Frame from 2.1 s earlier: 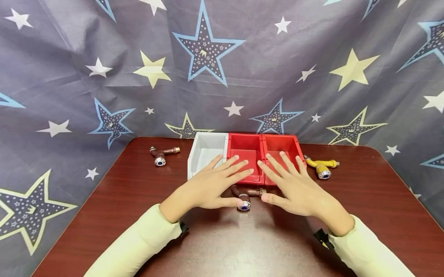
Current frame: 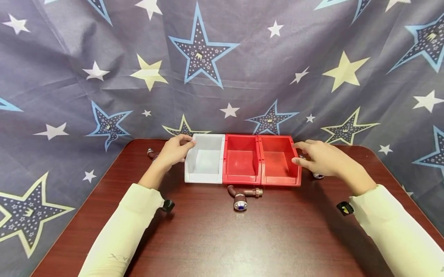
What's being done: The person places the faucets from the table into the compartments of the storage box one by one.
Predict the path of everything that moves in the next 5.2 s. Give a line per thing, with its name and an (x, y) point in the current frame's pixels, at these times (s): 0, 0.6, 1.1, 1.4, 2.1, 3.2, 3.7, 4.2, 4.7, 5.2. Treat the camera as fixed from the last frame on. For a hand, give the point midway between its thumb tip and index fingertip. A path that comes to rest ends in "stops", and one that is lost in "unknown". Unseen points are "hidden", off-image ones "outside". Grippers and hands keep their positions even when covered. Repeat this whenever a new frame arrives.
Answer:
right hand: (287, 155) (300, 156) (305, 164) (305, 164) (306, 171) (310, 168) (311, 168) (314, 167) stops

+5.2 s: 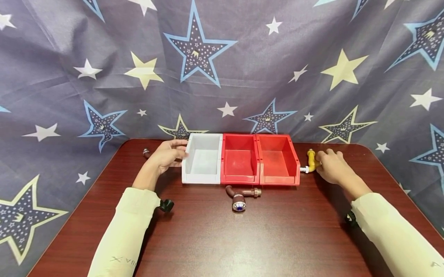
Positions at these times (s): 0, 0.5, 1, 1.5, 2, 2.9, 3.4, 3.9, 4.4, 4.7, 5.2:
yellow faucet: (314, 164) (315, 164) (315, 164) (315, 164) (314, 163) (317, 145) (306, 141) (289, 143) (277, 147) (274, 150) (270, 154)
right hand: (312, 164) (313, 164) (312, 165) (312, 166) (310, 166) (314, 147) (305, 143) (289, 144) (276, 148) (273, 149) (268, 153)

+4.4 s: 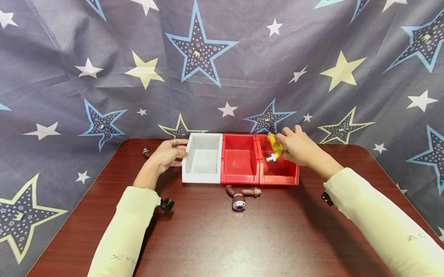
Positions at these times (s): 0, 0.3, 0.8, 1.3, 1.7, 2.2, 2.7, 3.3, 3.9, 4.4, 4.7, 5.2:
yellow faucet: (277, 147) (274, 150) (270, 154) (269, 157) (268, 161) (268, 162) (268, 162) (269, 162) stops
right hand: (276, 148) (273, 149) (267, 153) (266, 158) (265, 161) (264, 161) (265, 161) (267, 162) (267, 160) (269, 156) (265, 157) (257, 165)

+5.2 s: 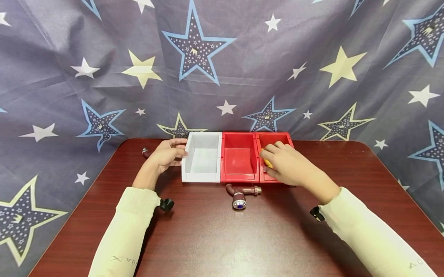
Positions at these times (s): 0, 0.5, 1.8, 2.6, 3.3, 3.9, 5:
brown faucet: (240, 195) (240, 195) (233, 192) (231, 195) (228, 196) (228, 203) (233, 206)
right hand: (257, 164) (248, 178) (229, 205) (231, 206) (226, 201) (229, 208) (236, 209)

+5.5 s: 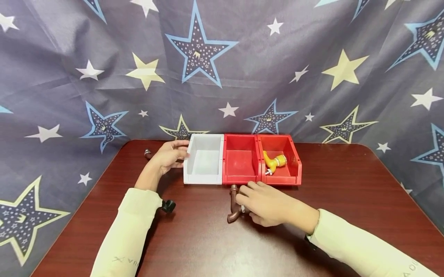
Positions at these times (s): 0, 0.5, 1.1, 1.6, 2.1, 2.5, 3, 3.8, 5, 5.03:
brown faucet: (236, 207) (236, 207) (235, 207) (235, 207) (236, 206) (236, 201) (238, 182) (240, 155) (235, 162) (235, 162)
right hand: (239, 209) (238, 210) (237, 211) (236, 209) (238, 209) (238, 203) (238, 187) (237, 160) (231, 162) (231, 162)

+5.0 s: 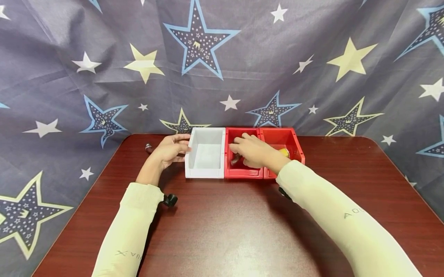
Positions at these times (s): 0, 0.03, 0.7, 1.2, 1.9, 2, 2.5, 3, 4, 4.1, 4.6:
right hand: (233, 157) (232, 157) (234, 158) (233, 158) (231, 157) (230, 157) (233, 158) (233, 157) (246, 145) (249, 144) (267, 140)

